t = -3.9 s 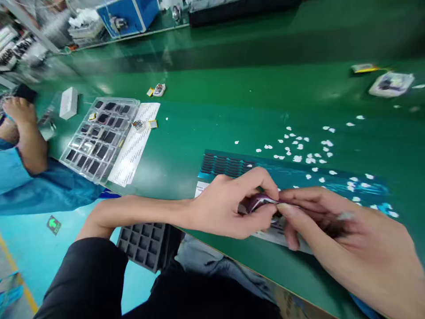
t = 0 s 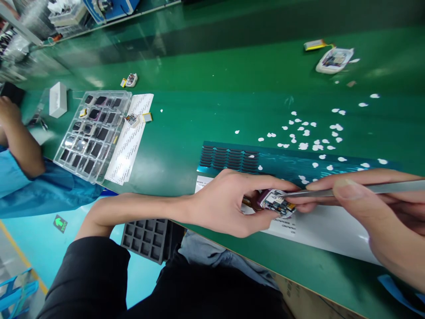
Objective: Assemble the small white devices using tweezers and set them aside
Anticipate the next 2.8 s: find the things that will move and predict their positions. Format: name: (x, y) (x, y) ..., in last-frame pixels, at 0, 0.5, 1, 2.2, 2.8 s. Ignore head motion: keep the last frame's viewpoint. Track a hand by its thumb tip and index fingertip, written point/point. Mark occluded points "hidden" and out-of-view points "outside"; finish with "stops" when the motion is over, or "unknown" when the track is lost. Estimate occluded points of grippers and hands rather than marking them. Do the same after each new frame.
metal tweezers: hidden hidden (381, 187) (394, 212) hidden
purple device with battery: (276, 203) (278, 204) (276, 172) (273, 193) (255, 140)
left hand: (275, 213)/(299, 193) (276, 205)/(299, 195) (272, 164)/(266, 161) (270, 189)/(268, 189) (263, 137)/(253, 146)

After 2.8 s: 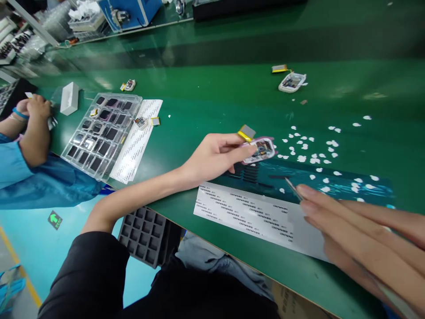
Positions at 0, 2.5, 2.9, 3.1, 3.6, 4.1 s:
metal tweezers: hidden (352, 239) (352, 248) (362, 260) (404, 256) (335, 227)
purple device with battery: (259, 150) (230, 113) (191, 91) stops
white device with battery: (292, 82) (292, 82) (292, 82) (262, 77) (264, 149) (283, 197)
left hand: (266, 147)/(256, 155) (229, 120)/(230, 108) (243, 84)/(254, 61) (257, 81)/(262, 80) (263, 127)/(268, 116) (291, 199)/(291, 184)

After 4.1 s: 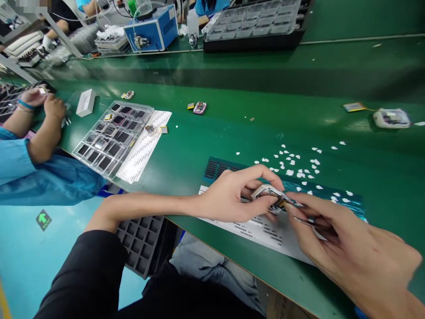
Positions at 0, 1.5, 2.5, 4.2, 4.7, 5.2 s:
metal tweezers: (311, 225) (305, 236) (293, 224) (331, 209) (337, 205) (323, 198)
white device with battery: (271, 198) (268, 204) (263, 201) (287, 223) (275, 217) (274, 214)
left hand: (278, 202)/(279, 190) (286, 214)/(283, 208) (276, 209)/(270, 197) (294, 234)/(296, 223) (276, 220)/(280, 223) (278, 216)/(277, 216)
right hand: (292, 202)/(300, 182) (301, 213)/(293, 186) (301, 215)/(285, 189) (298, 212)/(289, 217) (329, 193)/(312, 217) (300, 202)/(293, 216)

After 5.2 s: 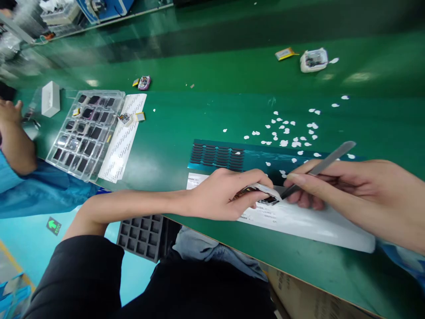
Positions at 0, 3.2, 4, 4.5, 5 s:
metal tweezers: (319, 168) (342, 163) (320, 202) (346, 188) (328, 232)
white device with battery: (264, 194) (229, 139) (229, 131) (228, 127) (239, 142)
left hand: (269, 196)/(270, 194) (236, 132)/(242, 136) (235, 181)/(246, 181) (227, 117)/(250, 102) (244, 144)/(240, 146)
right hand: (292, 178)/(287, 192) (322, 164)/(300, 161) (286, 191)/(276, 176) (327, 200)/(314, 174) (307, 215)/(279, 189)

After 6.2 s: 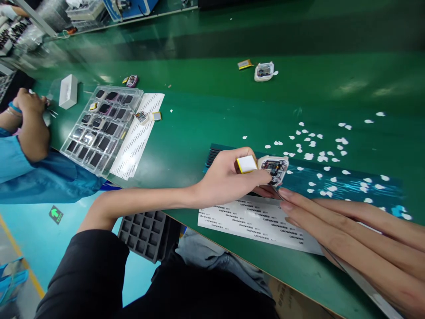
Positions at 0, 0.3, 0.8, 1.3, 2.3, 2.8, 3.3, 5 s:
metal tweezers: (339, 261) (344, 249) (349, 240) (359, 260) outside hidden hidden hidden
white device with battery: (273, 169) (277, 164) (267, 145) (195, 72) stops
white device with battery: (264, 72) (264, 72) (264, 72) (264, 72) (296, 140) (306, 197) (288, 193) (297, 199)
left hand: (279, 175)/(250, 174) (287, 173)/(261, 167) (267, 150)/(262, 143) (233, 78)/(251, 53) (292, 127)/(294, 91) (329, 200)/(295, 181) (296, 185)/(305, 188) (308, 191)/(311, 193)
right hand: (326, 256)/(285, 213) (318, 242)/(294, 208) (325, 236)/(302, 198) (314, 222)/(303, 199) (378, 218)/(391, 195) unknown

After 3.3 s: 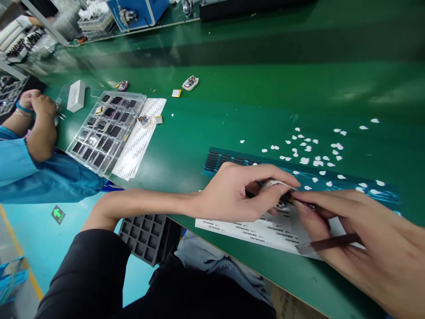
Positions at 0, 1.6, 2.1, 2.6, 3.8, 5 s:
metal tweezers: hidden hidden (362, 241) (371, 228) hidden (404, 201)
white device with battery: (278, 194) (287, 199) (286, 203) (284, 199) (282, 203) (278, 255)
left hand: (288, 187)/(298, 191) (300, 193)/(305, 196) (296, 197)/(302, 199) (292, 191)/(296, 196) (289, 200)/(274, 199) (291, 275)/(271, 257)

